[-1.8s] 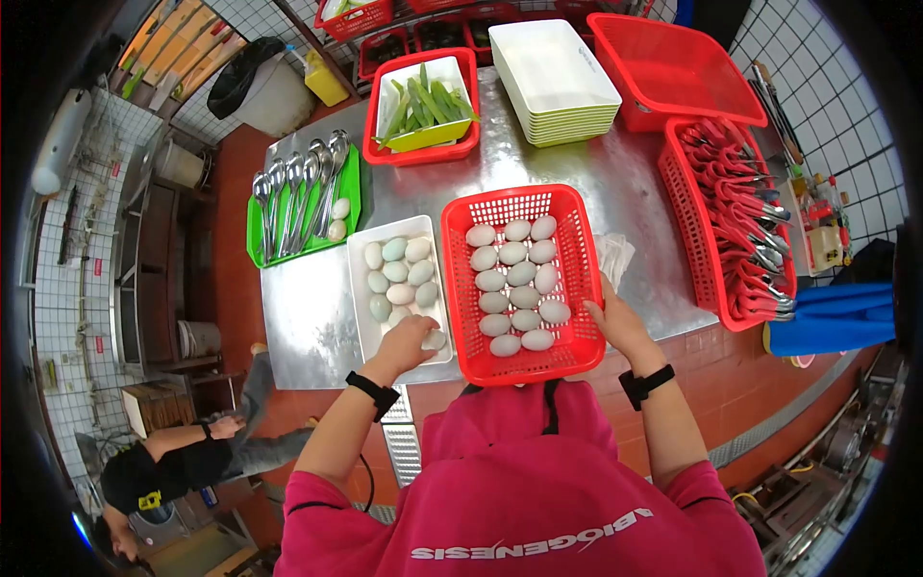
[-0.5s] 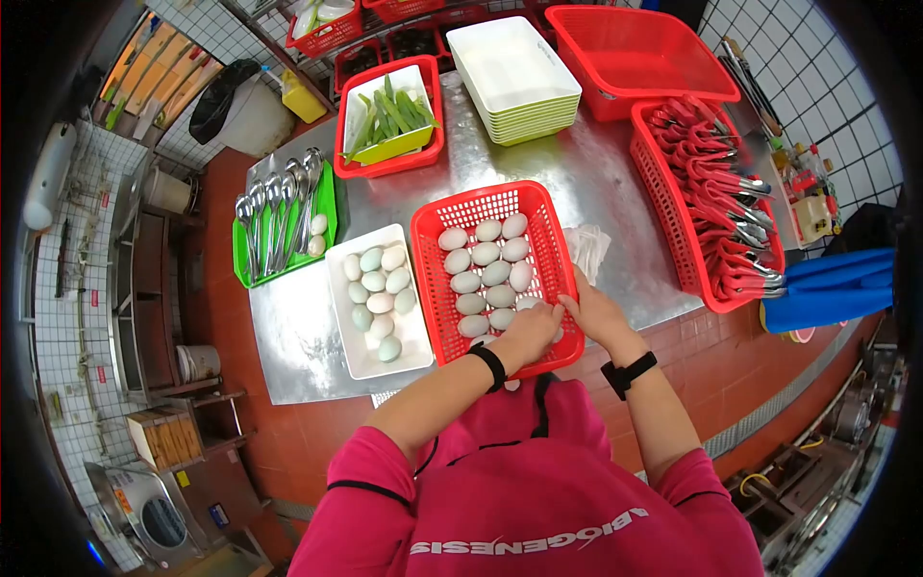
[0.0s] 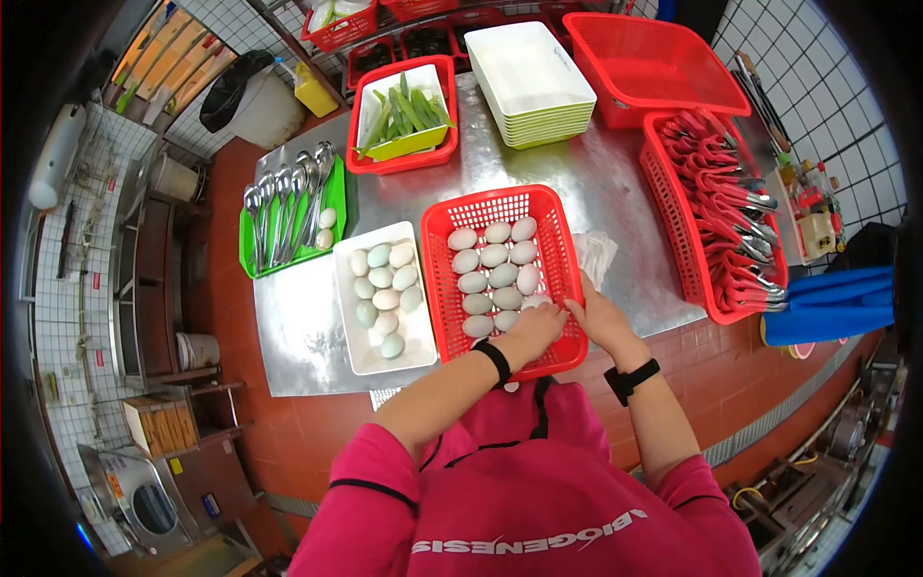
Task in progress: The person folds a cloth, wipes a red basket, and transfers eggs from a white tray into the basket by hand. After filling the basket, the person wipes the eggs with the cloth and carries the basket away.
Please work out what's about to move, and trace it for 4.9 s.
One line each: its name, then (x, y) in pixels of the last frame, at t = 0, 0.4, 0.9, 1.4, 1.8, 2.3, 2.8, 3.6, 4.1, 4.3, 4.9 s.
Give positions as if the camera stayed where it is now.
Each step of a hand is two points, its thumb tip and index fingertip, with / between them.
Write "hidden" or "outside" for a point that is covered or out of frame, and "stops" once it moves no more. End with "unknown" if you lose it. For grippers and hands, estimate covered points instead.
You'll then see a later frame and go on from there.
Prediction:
pale blue egg: (392, 345) (392, 345) (394, 343) (385, 333) (458, 260) (489, 233) (487, 237) stops
off-white egg: (387, 322) (387, 322) (387, 322) (387, 322) hidden hidden hidden (387, 320) (383, 315) (394, 285) (428, 263)
left hand: (553, 332)/(554, 321) (407, 296)/(400, 283) (399, 354)/(381, 340) (392, 342)/(371, 328) (460, 270)/(440, 251) (486, 245)/(480, 222) (484, 251)/(479, 227) (388, 334)/(380, 317) (386, 326)/(375, 309) (400, 295)/(384, 274) (457, 260)/(454, 239)

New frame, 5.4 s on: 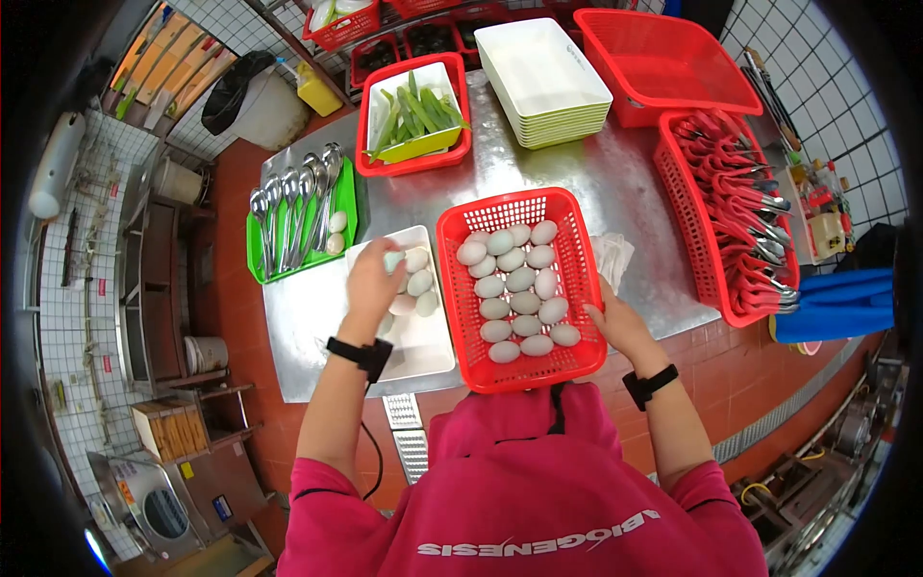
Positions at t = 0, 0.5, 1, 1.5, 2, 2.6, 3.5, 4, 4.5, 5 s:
pale green egg: (385, 322) (383, 316) (386, 320) (404, 301) (507, 271) stops
pale pink egg: (402, 304) (402, 304) (402, 304) (402, 304) (402, 304) (402, 304) (400, 342) (532, 263) (535, 241) (530, 242)
left hand: (406, 266)/(395, 251) (388, 328)/(373, 312) (388, 333)/(374, 312) (411, 316)/(389, 284) (499, 280)/(503, 258) (417, 279)/(407, 255) (391, 351)/(397, 334) (526, 275)/(531, 252) (532, 254)/(529, 232) (392, 250)/(384, 239)

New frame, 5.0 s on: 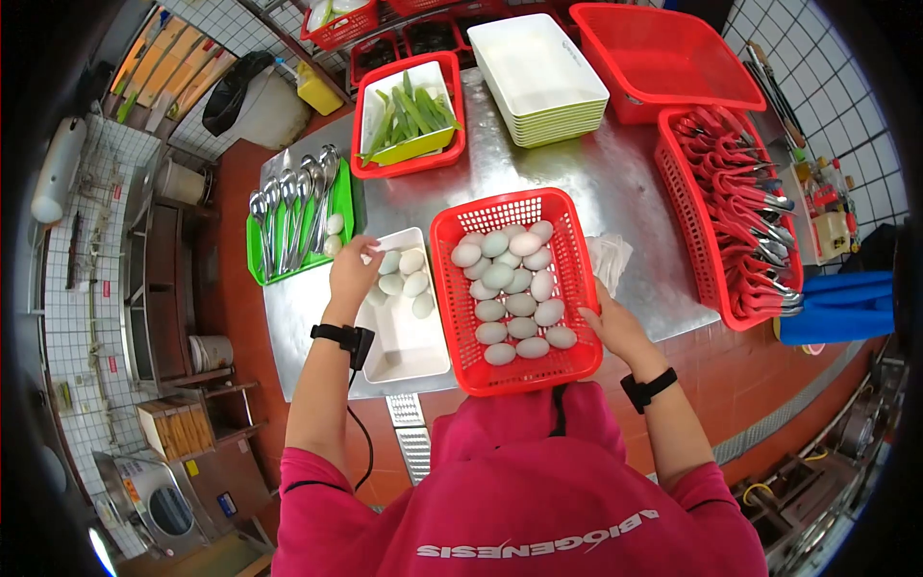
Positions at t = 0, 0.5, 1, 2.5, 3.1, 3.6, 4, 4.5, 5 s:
grey-green egg: (423, 304) (422, 304) (408, 296) (537, 270) stops
pale grey-green egg: (415, 284) (415, 284) (415, 284) hidden hidden (417, 282) (415, 286) (490, 302) (506, 301)
left hand: (386, 253)/(378, 243) (428, 313)/(410, 297) (416, 305)/(394, 287) (533, 284)/(541, 253) (422, 258)/(413, 249) (421, 294)/(406, 276) (421, 294)/(402, 278) (491, 310)/(475, 282) (506, 315)/(499, 291)

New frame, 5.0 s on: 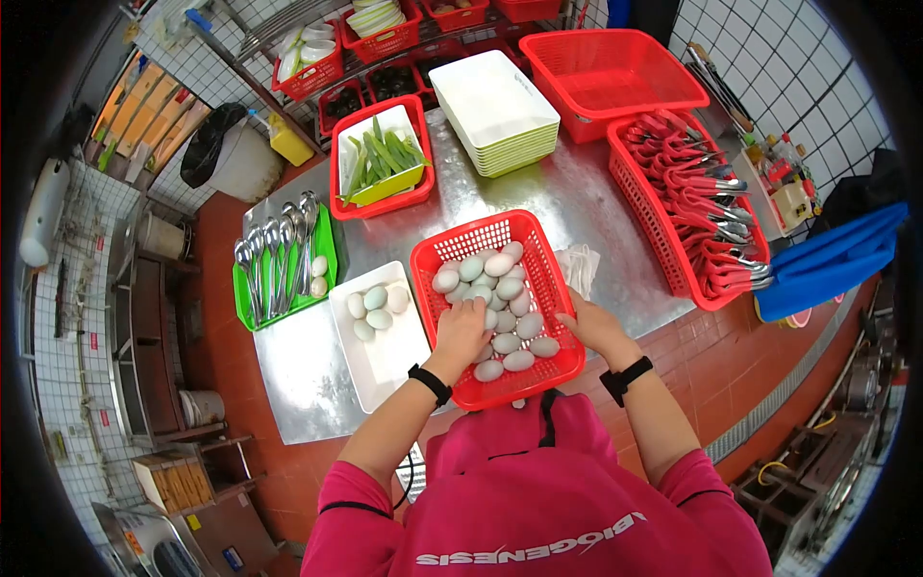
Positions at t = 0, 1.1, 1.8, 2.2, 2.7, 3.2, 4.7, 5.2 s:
pale grey egg: (363, 330) (364, 321) (518, 318) (519, 306) (511, 312) stops
pale blue-grey egg: (379, 319) (379, 319) (379, 319) (379, 319) (388, 336) (397, 325) (487, 341) (487, 341)
left hand: (489, 331)/(480, 310) (382, 331)/(377, 310) (511, 331)/(512, 313) (515, 317)/(517, 302) (395, 336)/(383, 319) (408, 337)/(394, 318) (402, 303)/(396, 281) (400, 303)/(384, 277)

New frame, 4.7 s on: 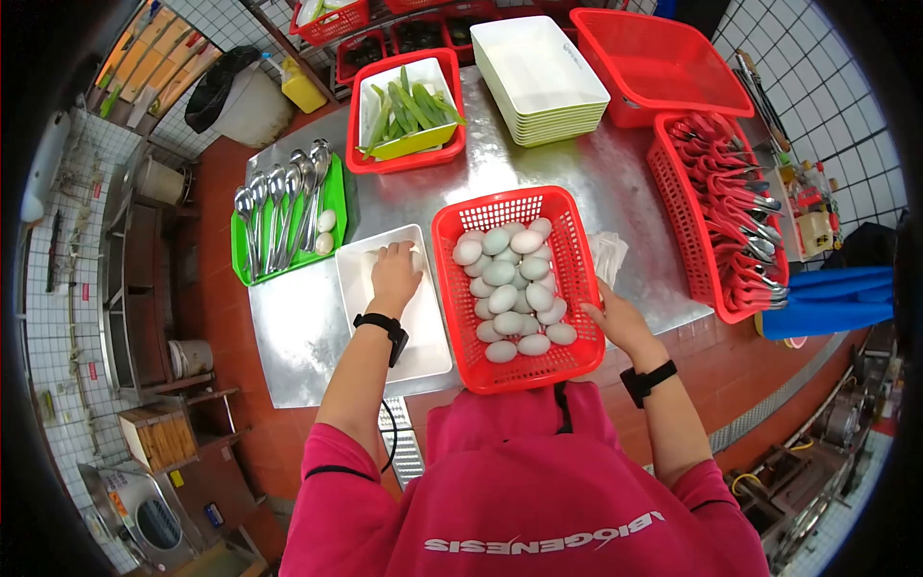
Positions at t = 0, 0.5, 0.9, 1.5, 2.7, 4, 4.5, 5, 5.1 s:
cream egg: (417, 260) (407, 257) (553, 332) stops
light blue egg: (403, 272) (403, 272) (403, 272) (403, 272) (402, 252) (522, 345) stops
ivory egg: (369, 261) (369, 261) (369, 261) (369, 261) (369, 261) (369, 261) (372, 265) (380, 262) (397, 261)
left hand: (416, 270)/(412, 246) (415, 271)/(401, 242) (548, 343)/(550, 306) (548, 341)/(557, 325) (414, 255)/(390, 250) (512, 348)/(521, 332) (374, 275)/(367, 250) (388, 278)/(375, 246) (407, 279)/(392, 243)

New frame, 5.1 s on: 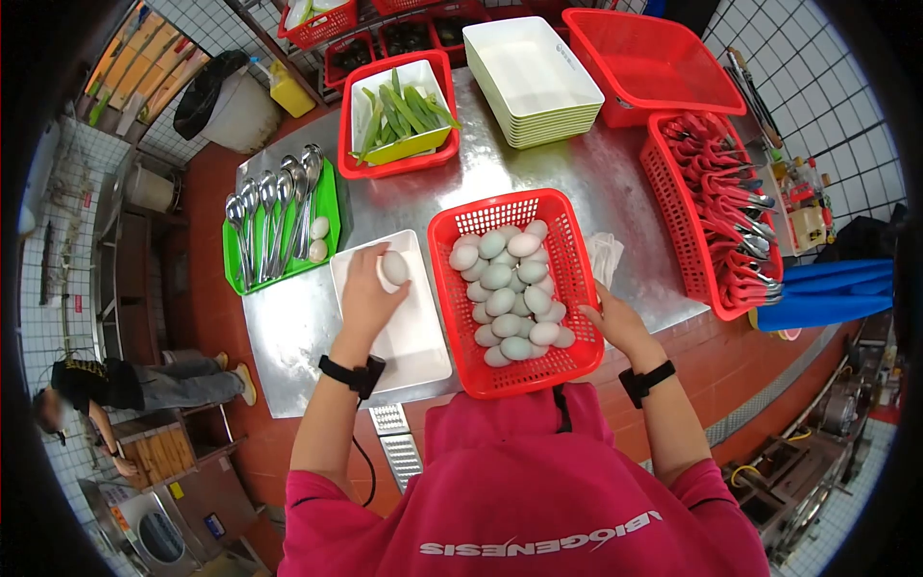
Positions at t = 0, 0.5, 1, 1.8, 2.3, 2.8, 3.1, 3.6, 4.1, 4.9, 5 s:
ivory egg: (394, 268) (473, 294) stops
white egg: (319, 228) (319, 228) (319, 228) (319, 228) (320, 226) (346, 242) (436, 294) (486, 333) (486, 329) (476, 327) (476, 327)
left hand: (404, 286)/(389, 249) (472, 307)/(475, 272) (468, 303)/(463, 268) (319, 240)/(303, 227) (325, 232)/(314, 215) (353, 255)/(334, 222) (440, 314)/(423, 268) (483, 345)/(493, 317) (479, 335)/(490, 319) (322, 262)/(316, 255) (309, 260)/(301, 257)
right hand: (581, 307)/(589, 277) (583, 308)/(589, 277) (581, 307)/(587, 276) (581, 308)/(589, 280) (583, 306)/(592, 280) (594, 292)/(607, 276) (590, 300)/(599, 280) (588, 309)/(592, 290) (588, 308)/(590, 294) stops

